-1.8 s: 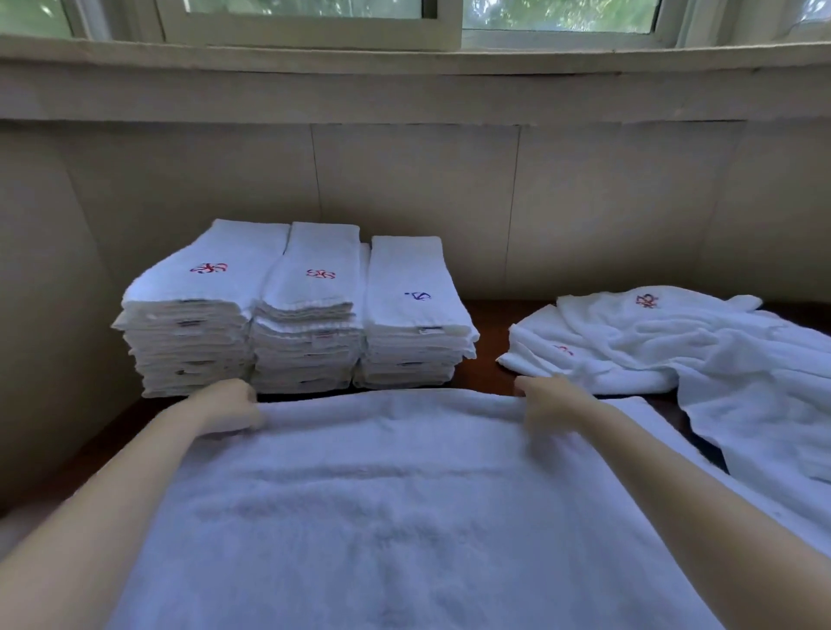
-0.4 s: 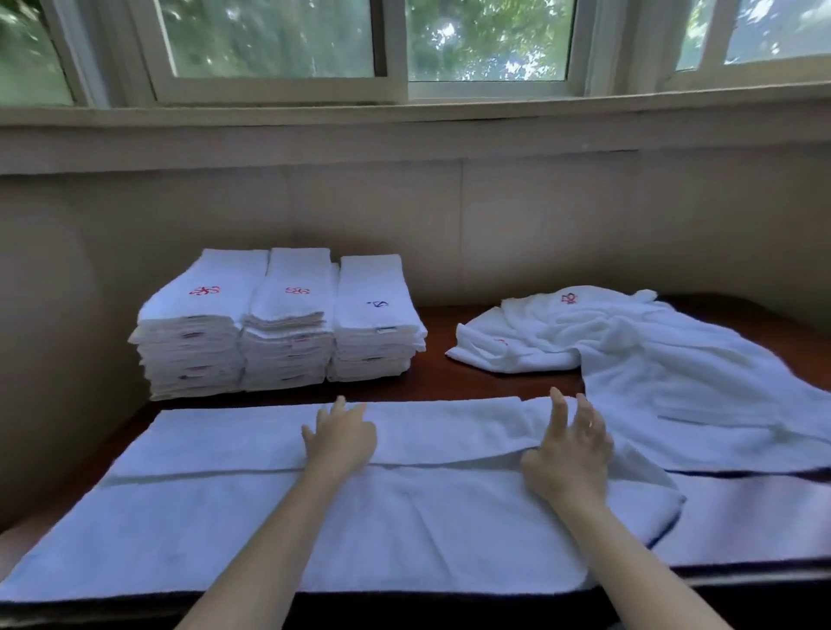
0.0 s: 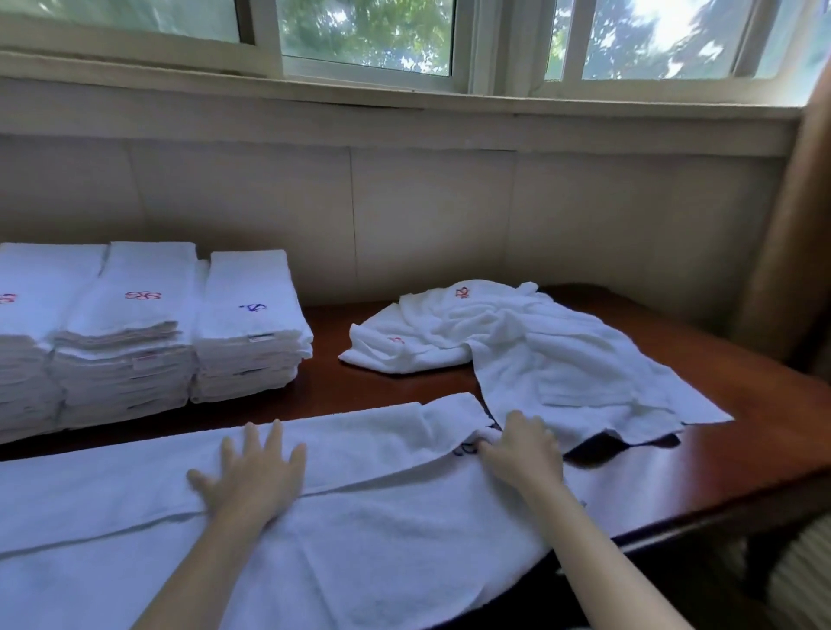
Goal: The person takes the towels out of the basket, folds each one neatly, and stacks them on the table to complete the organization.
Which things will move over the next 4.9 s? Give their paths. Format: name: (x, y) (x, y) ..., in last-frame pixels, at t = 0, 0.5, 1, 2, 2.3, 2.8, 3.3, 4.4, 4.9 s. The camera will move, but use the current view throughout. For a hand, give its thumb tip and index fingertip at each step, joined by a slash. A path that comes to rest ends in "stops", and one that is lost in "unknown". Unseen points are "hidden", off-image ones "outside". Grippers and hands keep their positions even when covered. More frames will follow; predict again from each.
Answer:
white towel with blue flower: (292, 520) (301, 502) (296, 506) (281, 524) (289, 511) (288, 530) (252, 487) (244, 482) (245, 480)
left hand: (299, 442)/(277, 419) (296, 441)/(274, 416) (298, 442)/(275, 416) (164, 454)/(140, 433) outside outside outside (220, 448)/(227, 437) (225, 444)/(222, 423)
right hand: (484, 436)/(508, 427) (526, 395)/(523, 401) (495, 395)/(507, 397) (392, 426)/(403, 402) (360, 429)/(358, 412) (165, 627)/(144, 614) (274, 425)/(281, 437) (477, 416)/(481, 408) (501, 399)/(491, 404)

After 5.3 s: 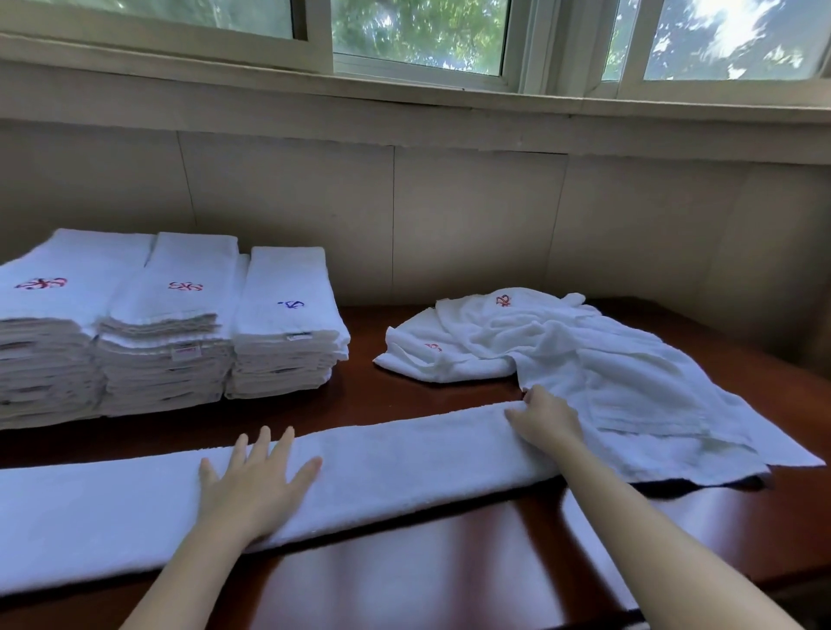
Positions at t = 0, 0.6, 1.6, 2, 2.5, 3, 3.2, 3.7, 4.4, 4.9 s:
white towel with blue flower: (286, 487) (307, 485) (345, 472) (340, 478) (436, 453) (403, 455) (398, 454) (415, 444) (371, 494) (369, 497)
left hand: (314, 455)/(289, 422) (313, 453)/(291, 422) outside (206, 443)/(225, 421) (329, 441)/(284, 433) (299, 456)/(251, 433) (291, 454)/(250, 431) (300, 419)/(284, 428) (289, 474)/(264, 497) (312, 520)/(309, 463)
right hand: (515, 408)/(527, 401) (533, 407)/(524, 399) (239, 476)/(239, 457) (299, 446)/(295, 444) (531, 431)/(542, 443) (516, 441)/(523, 442) (512, 422)/(527, 435) (316, 510)/(342, 415) (461, 415)/(471, 411) (453, 423)/(482, 402)

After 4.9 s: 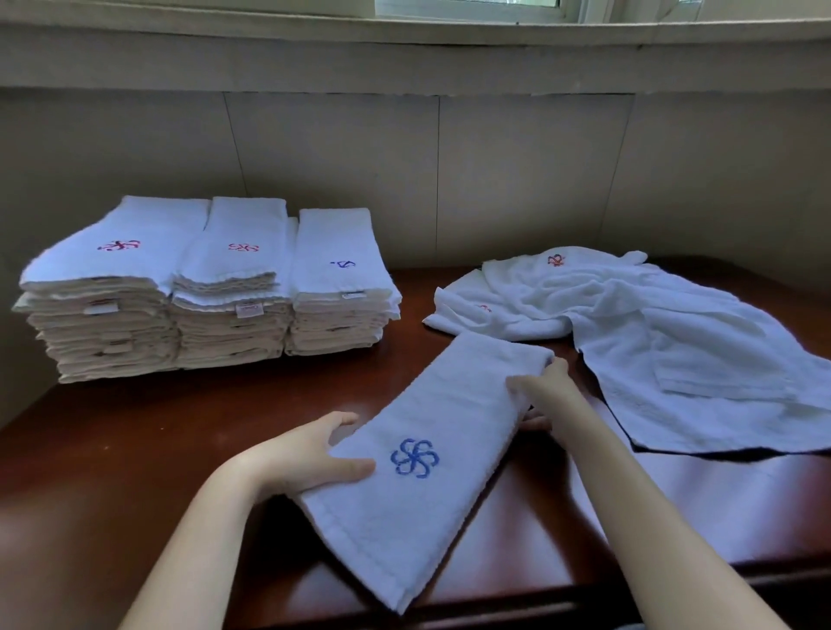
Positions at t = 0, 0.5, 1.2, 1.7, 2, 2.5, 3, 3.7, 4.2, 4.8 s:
white towel with blue flower: (428, 448) (418, 377) (333, 244) (325, 235) (331, 238) (330, 240) (326, 234) stops
white towel with red flower: (569, 282) (569, 282) (569, 282) (569, 282) (569, 282) (569, 282) (569, 282) (569, 282) (569, 282) (550, 327)
rumpled white towel: (708, 364) (708, 364) (708, 364) (708, 364) (708, 364) (708, 364) (708, 364) (762, 348) (785, 414) (792, 399)
left hand: (378, 465)/(370, 415) (361, 404)/(379, 366) (292, 244)/(295, 241) (278, 258)/(291, 256) (306, 243)/(293, 248) (330, 253)/(319, 235) (332, 282)/(326, 246) (586, 387)/(600, 374) (583, 419)/(574, 423) (709, 448)/(670, 384)
right hand: (509, 381)/(538, 361) (494, 317)/(488, 272) (359, 238)/(367, 226) (344, 234)/(340, 211) (343, 231)/(355, 218) (343, 226)/(355, 218) (349, 251)/(357, 246) (630, 411)/(625, 400) (625, 407)/(618, 413) (625, 320)/(642, 314)

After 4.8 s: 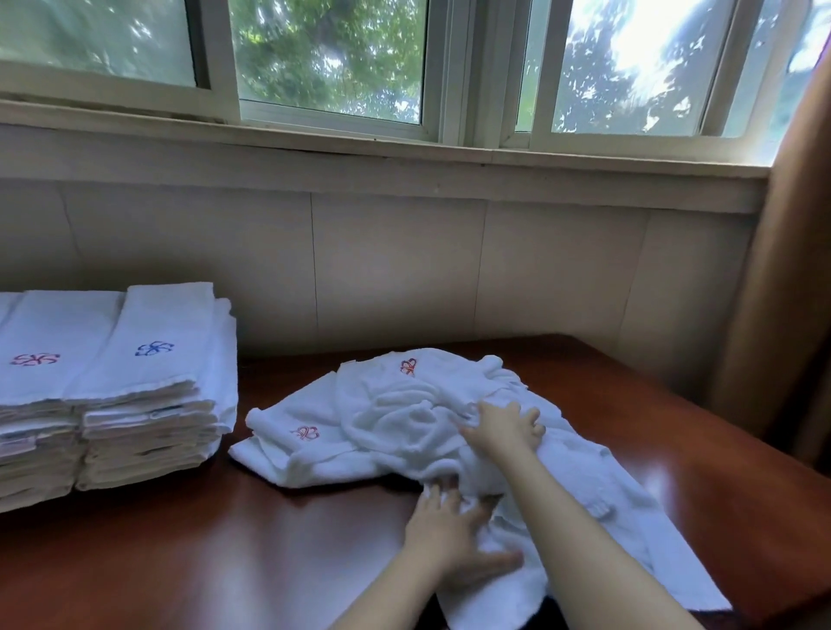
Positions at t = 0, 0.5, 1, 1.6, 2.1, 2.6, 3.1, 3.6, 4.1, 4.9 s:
white towel with red flower: (428, 409) (449, 403) (327, 513) (207, 543) (183, 576) (167, 620) (193, 620) (189, 593) (186, 622) (183, 593)
rumpled white towel: (578, 507) (538, 454) stops
left hand: (523, 560)/(499, 485) (414, 430)/(441, 456) (113, 506)/(121, 466) outside outside/(3, 512) outside outside outside outside outside
right hand: (462, 419)/(481, 409) (462, 444)/(468, 445) (402, 498)/(397, 501) (156, 593)/(165, 621) (246, 568)/(257, 567) (273, 576)/(296, 563) (258, 495)/(247, 472) (268, 487)/(288, 441) (283, 491)/(272, 472) (304, 534)/(292, 523)

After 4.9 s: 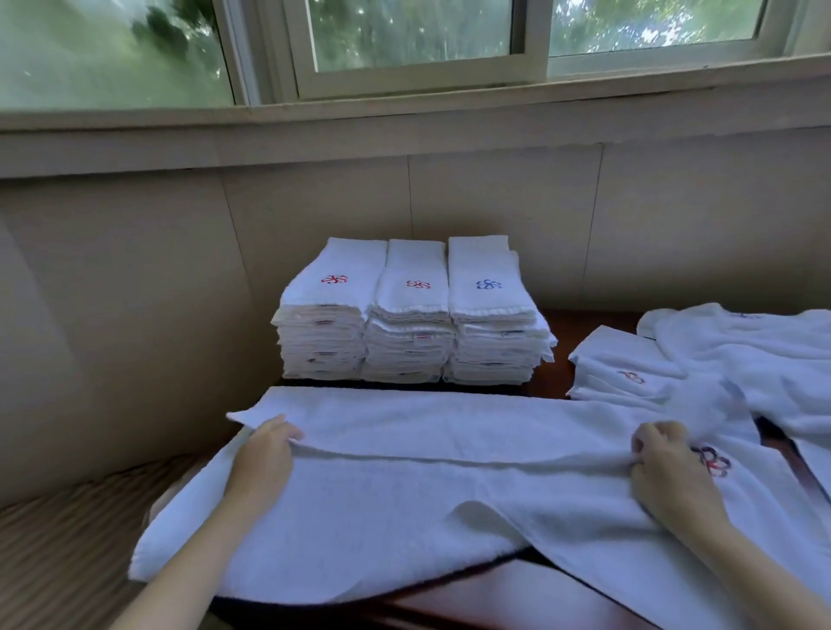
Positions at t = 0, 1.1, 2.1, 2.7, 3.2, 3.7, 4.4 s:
white towel with red flower: (467, 487) (600, 509) (557, 506) (533, 519) (550, 585) (491, 528) (459, 430)
left hand: (269, 447)/(299, 436) (589, 476)/(573, 436) (489, 450)/(458, 421) (405, 438)/(396, 411) (355, 591)/(367, 508) (214, 456)/(231, 460) (304, 383)/(305, 384)
right hand: (651, 468)/(639, 454) (805, 467)/(796, 461) (817, 500)/(810, 467) (678, 477)/(664, 448) outside/(469, 551) (632, 468)/(604, 467) (588, 414)/(590, 416)

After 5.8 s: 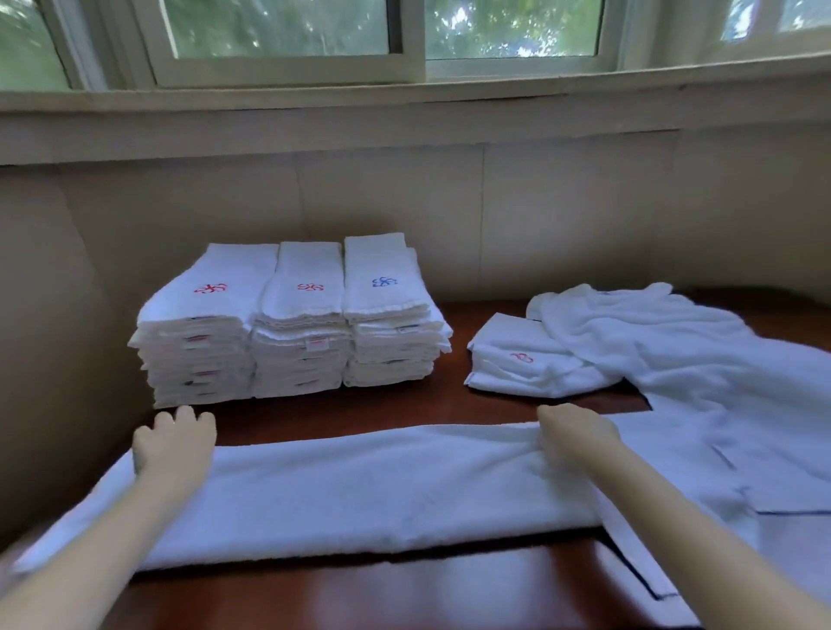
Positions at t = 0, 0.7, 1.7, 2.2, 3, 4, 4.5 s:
white towel with red flower: (403, 491) (486, 508) (460, 535) (460, 535) (480, 491) (607, 469) (600, 474)
left hand: (192, 440)/(202, 419) (393, 452)/(372, 416) (253, 519)/(231, 477) (298, 495)/(273, 461) (211, 467)/(200, 470) (492, 442)/(436, 405) (509, 460)/(462, 453)
right hand: (556, 439)/(551, 441) (732, 410)/(735, 429) (565, 464)/(565, 430) (379, 497)/(377, 456) (408, 424)/(405, 407) (698, 432)/(711, 434) (751, 431)/(753, 414)

